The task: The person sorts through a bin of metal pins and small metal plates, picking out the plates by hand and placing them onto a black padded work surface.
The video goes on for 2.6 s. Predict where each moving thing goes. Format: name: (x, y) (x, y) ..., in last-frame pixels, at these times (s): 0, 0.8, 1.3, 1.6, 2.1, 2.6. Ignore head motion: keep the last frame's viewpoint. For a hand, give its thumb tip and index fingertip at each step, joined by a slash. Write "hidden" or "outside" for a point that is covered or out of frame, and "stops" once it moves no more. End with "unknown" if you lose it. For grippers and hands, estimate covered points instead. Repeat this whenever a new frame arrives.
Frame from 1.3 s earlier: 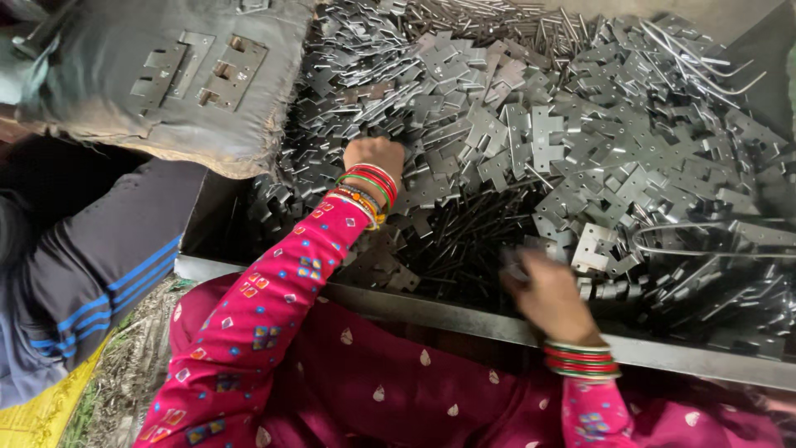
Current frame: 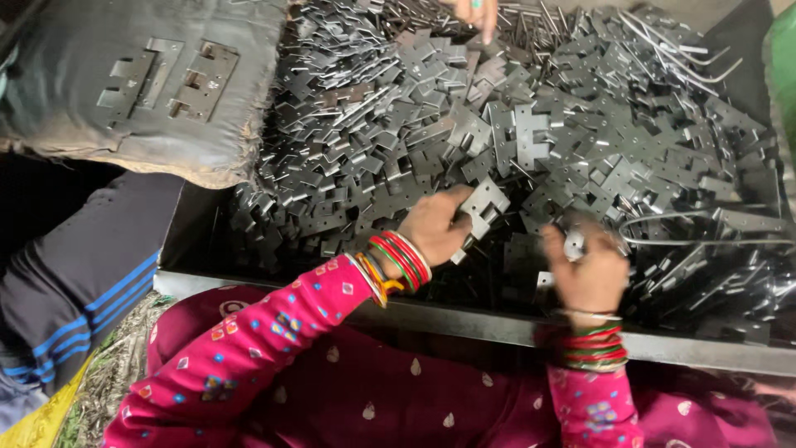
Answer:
notched metal hinge plate: (480, 212) (417, 136) hidden hidden hidden hidden
bunch of dark metal hinge plates: (576, 240) (636, 252) (498, 241) (489, 242) (490, 257) (592, 259)
left hand: (466, 220)/(474, 198) (423, 174)/(436, 152) (183, 25)/(186, 25) (194, 17)/(185, 4) (425, 187)/(427, 187) (462, 180)/(459, 177)
right hand: (544, 236)/(567, 216) (688, 220)/(612, 209) (483, 245)/(495, 231) (486, 254)/(494, 237) (498, 264)/(494, 244) (624, 219)/(590, 221)

